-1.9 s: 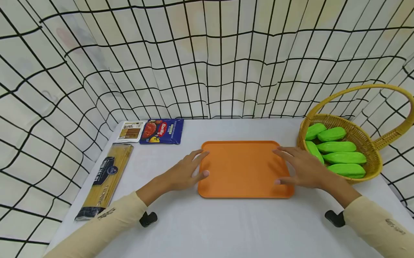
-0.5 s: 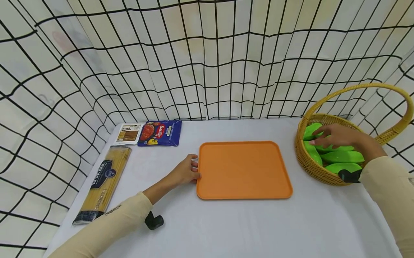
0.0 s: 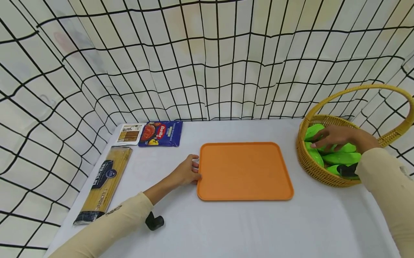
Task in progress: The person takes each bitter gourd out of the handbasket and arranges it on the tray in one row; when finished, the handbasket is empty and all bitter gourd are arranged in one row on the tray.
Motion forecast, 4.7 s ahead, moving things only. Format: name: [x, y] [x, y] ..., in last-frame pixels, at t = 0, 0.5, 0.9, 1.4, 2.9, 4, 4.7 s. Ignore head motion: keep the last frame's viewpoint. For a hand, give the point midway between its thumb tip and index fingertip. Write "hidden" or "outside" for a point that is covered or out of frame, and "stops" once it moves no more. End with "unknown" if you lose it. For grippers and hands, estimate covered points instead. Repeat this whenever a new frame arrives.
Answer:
green bitter gourd: [314, 153] [314, 154] [315, 155] [316, 150] [320, 144] [285, 156] [264, 158]
right hand: [303, 143] [298, 146] [298, 147] [301, 140] [308, 130] [273, 142] [249, 145]

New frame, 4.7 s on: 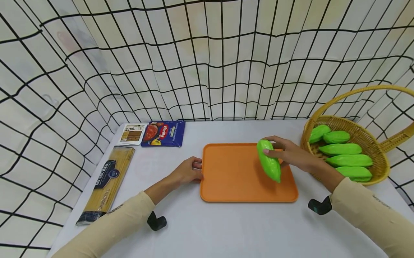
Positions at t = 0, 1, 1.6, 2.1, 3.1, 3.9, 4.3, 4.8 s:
green bitter gourd: [269, 160] [246, 163] [231, 160] [222, 159] [213, 156] stops
right hand: [253, 146] [234, 151] [222, 147] [213, 148] [206, 145] [207, 145] [207, 147] [210, 144]

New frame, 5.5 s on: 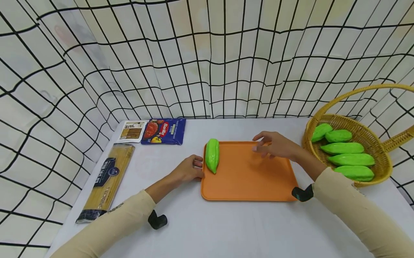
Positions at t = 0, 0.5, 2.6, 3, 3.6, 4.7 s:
green bitter gourd: [338, 135] [338, 135] hidden [336, 135] [336, 133] [335, 127]
right hand: [245, 145] [279, 148] unknown

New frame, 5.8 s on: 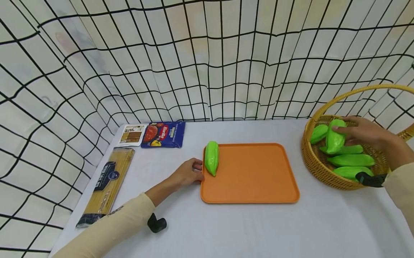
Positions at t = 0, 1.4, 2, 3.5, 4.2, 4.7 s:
green bitter gourd: [335, 137] [313, 155] [293, 157] [260, 163] [250, 162] [243, 162]
right hand: [328, 123] [299, 141] [280, 143] [247, 151] [239, 150] [232, 150]

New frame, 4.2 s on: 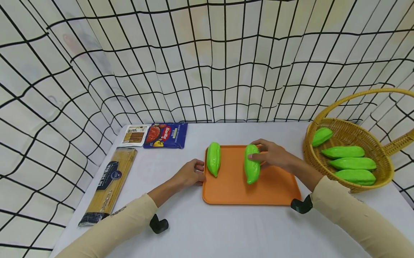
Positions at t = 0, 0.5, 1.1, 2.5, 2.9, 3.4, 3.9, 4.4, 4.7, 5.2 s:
green bitter gourd: [252, 163] [245, 164] [239, 161] [235, 160] [233, 159] [230, 159] [228, 158] stops
right hand: [240, 151] [234, 152] [228, 150] [225, 149] [223, 147] [219, 147] [219, 147] [218, 147] [218, 146] [232, 142]

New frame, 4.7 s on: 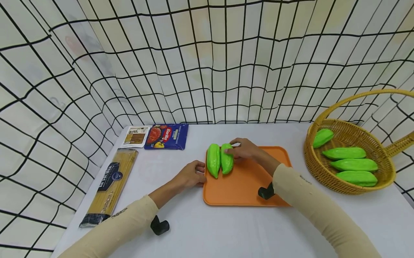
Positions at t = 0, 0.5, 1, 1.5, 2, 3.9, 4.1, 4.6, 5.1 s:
right hand: [219, 147] [233, 143] [249, 143] [273, 147] [302, 144] [318, 131] [315, 132] [313, 134] [308, 134]

